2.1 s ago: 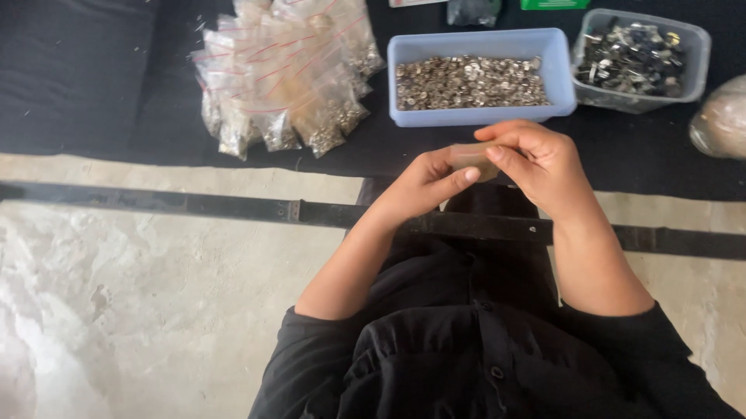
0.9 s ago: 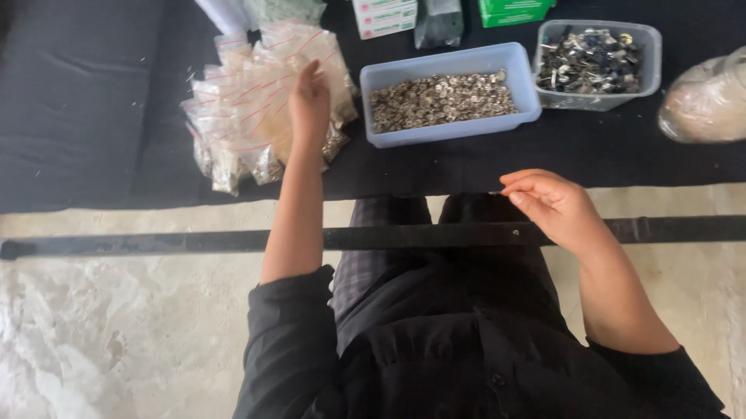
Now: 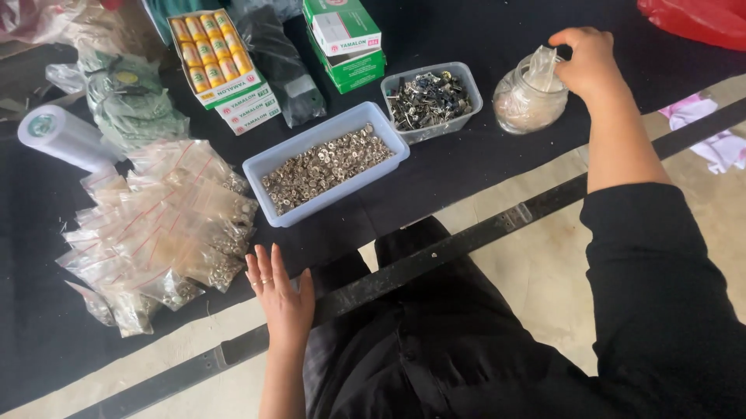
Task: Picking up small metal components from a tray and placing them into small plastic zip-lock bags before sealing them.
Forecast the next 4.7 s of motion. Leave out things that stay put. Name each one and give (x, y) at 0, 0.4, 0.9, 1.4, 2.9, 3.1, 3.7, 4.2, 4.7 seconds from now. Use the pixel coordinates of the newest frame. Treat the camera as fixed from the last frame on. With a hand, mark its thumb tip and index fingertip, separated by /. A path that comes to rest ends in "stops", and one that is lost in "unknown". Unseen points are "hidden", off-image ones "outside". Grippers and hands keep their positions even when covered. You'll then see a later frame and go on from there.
small clear zip-lock bag: (541, 69) (546, 49) (379, 243) (375, 271) (341, 295) (327, 288) (335, 289) (335, 289) (294, 245)
left hand: (305, 271)/(275, 248) (315, 264)/(285, 240) (412, 270)/(356, 201) (407, 284)/(390, 249) (365, 310)/(368, 277) (348, 292)/(350, 269) (332, 285)/(345, 267) (333, 283)/(347, 268) (284, 243)/(298, 216)
right hand: (563, 65)/(549, 43) (581, 57)/(580, 54) (410, 237)/(406, 227) (401, 285)/(380, 276) (349, 310)/(356, 310) (338, 274)/(325, 269) (310, 201)/(306, 200) (347, 181)/(343, 157) (340, 170)/(331, 171)

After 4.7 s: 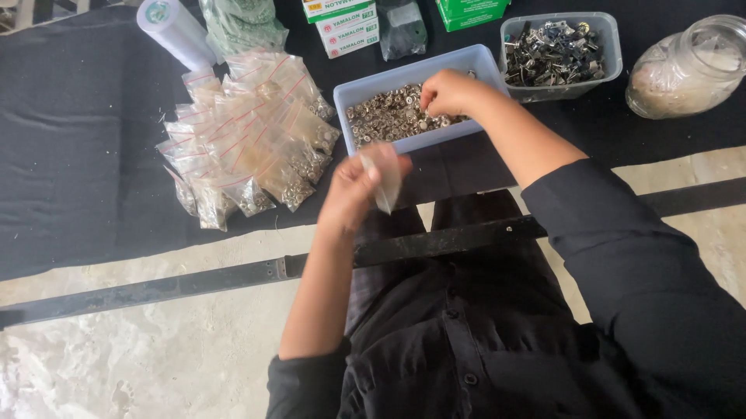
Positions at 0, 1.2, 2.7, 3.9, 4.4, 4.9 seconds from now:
small clear zip-lock bag: (384, 177) (400, 92) (396, 97) (382, 76) (396, 83) (403, 88)
handful of small metal components: hidden (423, 61) (407, 68) hidden hidden hidden
left hand: (377, 172)/(392, 149) (413, 101)/(399, 78) (408, 99)/(401, 82) (392, 75)/(390, 67) (405, 86)/(398, 74) (412, 95)/(403, 75)
right hand: (433, 113)/(423, 112) (423, 79)/(406, 61) (413, 74)/(397, 91) (411, 134)/(413, 115) (439, 127)/(439, 118) (440, 82)/(433, 76)

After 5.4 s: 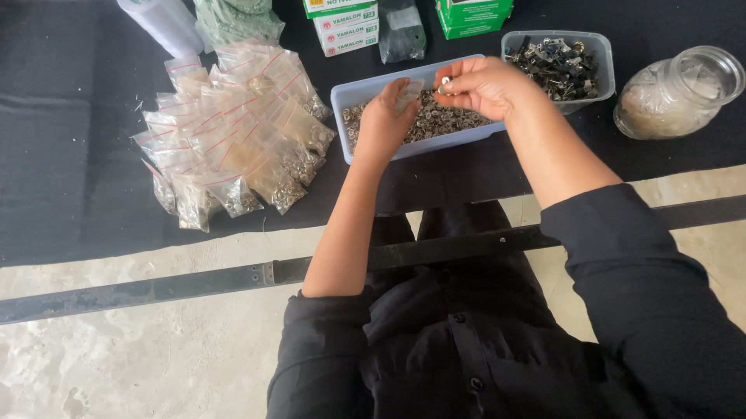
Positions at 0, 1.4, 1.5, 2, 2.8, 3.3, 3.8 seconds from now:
handful of small metal components: (445, 86) (428, 65) (427, 65) (425, 67) (427, 68) (427, 67) hidden
right hand: (444, 88)/(437, 80) (424, 83)/(412, 73) (424, 84)/(413, 74) (422, 86)/(411, 80) (429, 80)/(412, 83) (420, 78)/(411, 80) (421, 74)/(405, 82)

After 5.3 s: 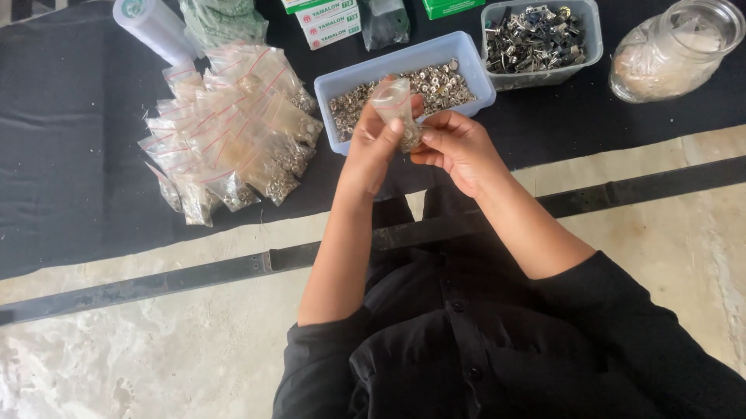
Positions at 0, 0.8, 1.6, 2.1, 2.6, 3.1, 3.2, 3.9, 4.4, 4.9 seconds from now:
small clear zip-lock bag: (399, 114) (432, 148) (462, 154) (451, 179) (412, 201) (100, 177) (119, 171) (165, 164) hidden hidden
left hand: (398, 123)/(395, 79) (423, 143)/(436, 126) (466, 185)/(464, 161) (458, 198)/(456, 184) (413, 212)/(411, 215) (102, 188)/(119, 190) (118, 181)/(125, 169) (155, 186)/(117, 169) (363, 207)/(324, 170) (380, 203)/(352, 167)
right hand: (423, 134)/(425, 128) (473, 132)/(468, 133) (464, 146)/(466, 136) (437, 166)/(439, 151) (409, 198)/(406, 189) (471, 176)/(462, 167) (480, 174)/(471, 170) (478, 179)/(468, 175) (708, 67)/(695, 64) (699, 38)/(683, 23)

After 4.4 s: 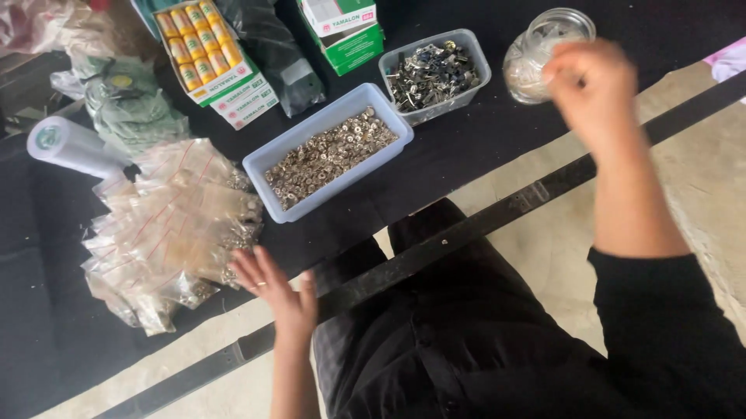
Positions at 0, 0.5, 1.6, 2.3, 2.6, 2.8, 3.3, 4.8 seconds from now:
small clear zip-lock bag: hidden hidden (466, 138) (375, 251) (369, 264) (374, 276) (366, 262) (379, 302)
left hand: (305, 274)/(256, 250) (327, 259)/(289, 234) (373, 255)/(336, 219) (368, 253)/(365, 251) (376, 258)/(365, 257) (382, 270)/(376, 257) (374, 260)/(365, 258) (390, 321)/(400, 289)
right hand: (559, 73)/(548, 73) (552, 45)/(537, 34) (473, 135)/(473, 125) (393, 221)/(381, 214) (395, 252)/(387, 227) (385, 246)/(379, 245) (385, 265)/(374, 255) (385, 334)/(406, 320)

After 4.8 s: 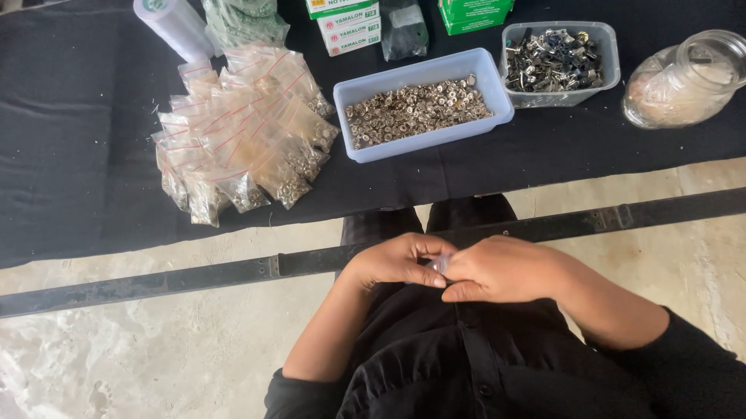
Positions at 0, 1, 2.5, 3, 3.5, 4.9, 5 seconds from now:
small clear zip-lock bag: (439, 267) (409, 236) (398, 100) stops
handful of small metal components: hidden hidden (451, 107) (453, 97) (438, 77) (415, 69) (415, 72)
left hand: (444, 288)/(461, 262) (408, 241)/(423, 217) (413, 109)/(398, 81) stops
right hand: (443, 297)/(459, 292) (400, 120)/(396, 129) (444, 108)/(435, 99) (443, 88)/(439, 83) (431, 77)/(425, 73) (413, 78)/(401, 73) (414, 75)/(401, 71)

